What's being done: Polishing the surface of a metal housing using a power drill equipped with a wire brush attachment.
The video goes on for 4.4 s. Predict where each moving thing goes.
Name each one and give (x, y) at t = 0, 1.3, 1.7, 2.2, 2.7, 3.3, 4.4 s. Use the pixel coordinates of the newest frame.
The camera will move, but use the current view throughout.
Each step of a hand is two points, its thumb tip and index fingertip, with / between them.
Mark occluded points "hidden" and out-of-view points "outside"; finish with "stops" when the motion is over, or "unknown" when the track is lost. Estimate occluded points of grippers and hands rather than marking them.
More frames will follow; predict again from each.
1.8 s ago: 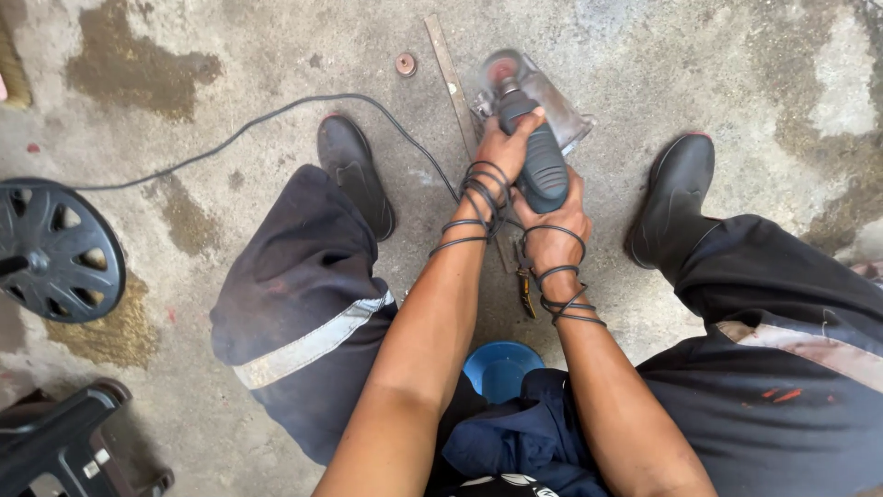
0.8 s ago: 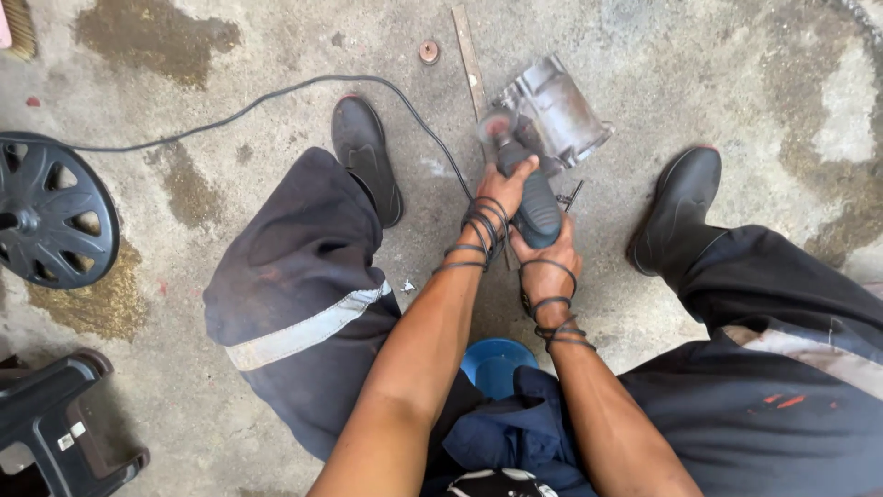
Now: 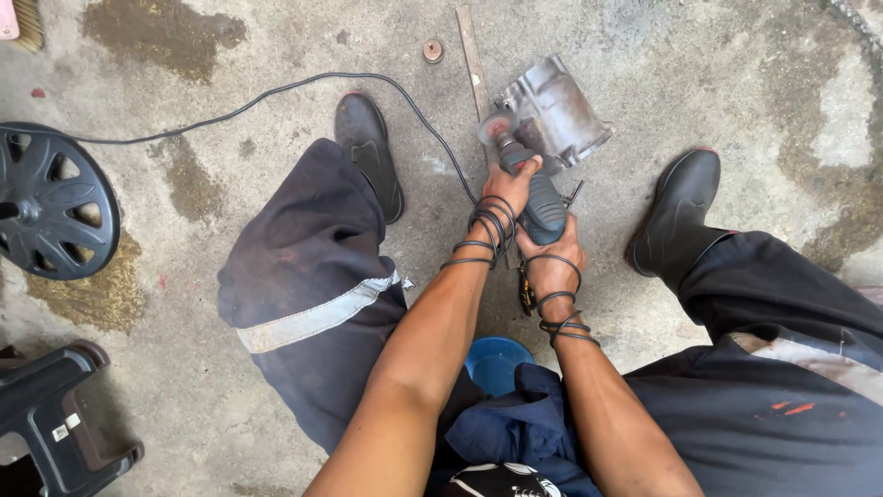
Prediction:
dark power drill with wire brush: (531, 186) (543, 185) (546, 184) (543, 195) (548, 189) (540, 196) (545, 215)
left hand: (546, 157)/(507, 167) (558, 153)/(519, 163) (560, 157)/(522, 165) (550, 162)/(516, 174) (560, 166)/(524, 176) (550, 173)/(514, 186) (561, 177)/(522, 187)
right hand: (515, 223)/(558, 211) (525, 221)/(568, 208) (526, 219)/(572, 210) (522, 226)/(566, 217) (530, 231)/(576, 221) (522, 238)/(564, 227) (531, 245)/(575, 237)

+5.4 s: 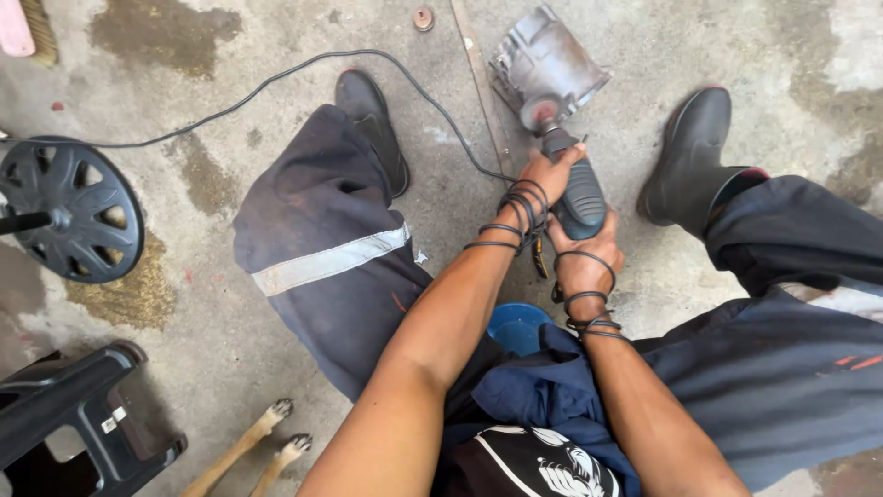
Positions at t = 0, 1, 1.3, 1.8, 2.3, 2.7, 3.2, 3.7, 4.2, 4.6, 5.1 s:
dark power drill with wire brush: (571, 178) (594, 158) (589, 163) (583, 167) (586, 182) (575, 185) (579, 192) (557, 207) (565, 209) stops
left hand: (580, 144)/(541, 156) (564, 120)/(576, 153) (562, 122)/(559, 161) (553, 135)/(554, 167) (569, 148)/(559, 174) (567, 146)/(550, 181) (572, 147)/(553, 177) (562, 179)/(537, 193) (579, 189)/(547, 190) stops
right hand: (547, 214)/(594, 208) (590, 208)/(633, 162) (582, 209)/(630, 170) (581, 210)/(608, 193) (581, 231)/(630, 203) (567, 225)/(617, 194) (562, 222)/(616, 189) (543, 254)/(581, 235) (546, 256)/(589, 247) (542, 255)/(586, 247) (544, 258)/(584, 253)

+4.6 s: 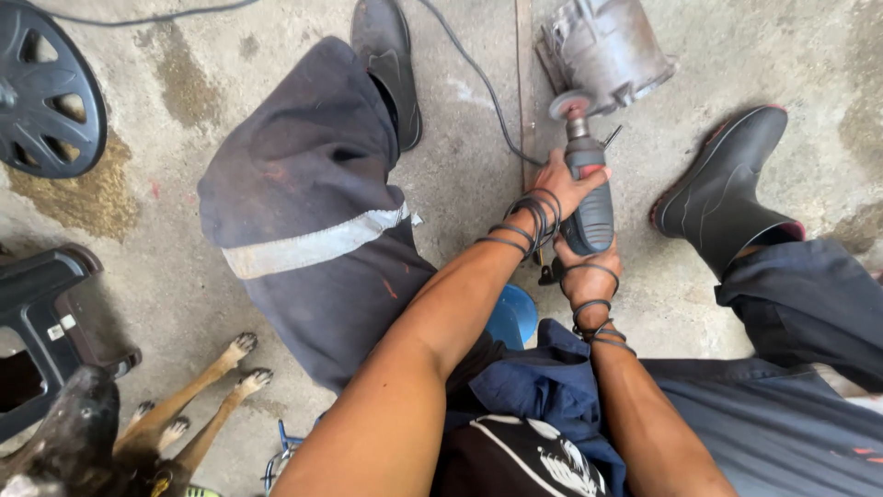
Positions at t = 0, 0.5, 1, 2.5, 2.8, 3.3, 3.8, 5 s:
dark power drill with wire brush: (586, 189) (582, 191) (579, 186) (580, 191) (576, 172) (574, 165) (572, 162) (577, 124)
left hand: (609, 171)/(568, 161) (606, 173)/(566, 164) (603, 164)/(560, 160) (601, 165)/(559, 163) (594, 152)/(553, 151) (596, 138)/(556, 139) (590, 132)/(552, 140) (594, 101)/(558, 106)
right hand: (551, 231)/(594, 230) (551, 234)/(590, 236) (552, 229)/(592, 229) (555, 231)/(591, 233) (552, 220)/(590, 221) (552, 208)/(592, 208) (551, 203)/(591, 205) (547, 180)/(590, 178)

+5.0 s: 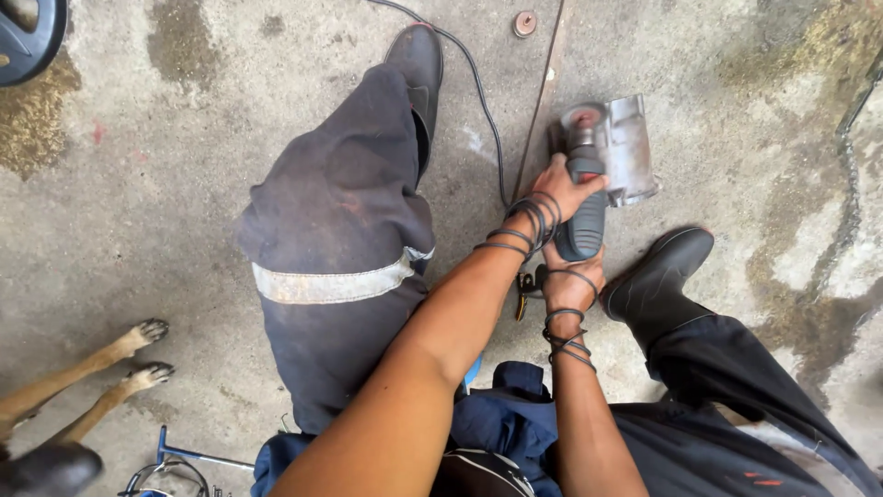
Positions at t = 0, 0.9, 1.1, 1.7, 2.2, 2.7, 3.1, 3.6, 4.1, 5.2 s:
dark power drill with wire brush: (582, 197) (579, 194) (580, 195) (571, 201) (571, 195) (577, 192) (568, 197) (568, 196) (579, 191) (563, 205)
left hand: (605, 184)/(565, 175) (601, 175)/(565, 173) (602, 176)/(564, 175) (595, 180)/(557, 181) (598, 175)/(559, 171) (600, 176)/(563, 170) (592, 181)/(556, 180) (590, 175)/(552, 177) (603, 170)/(564, 171) (588, 185)/(549, 186)

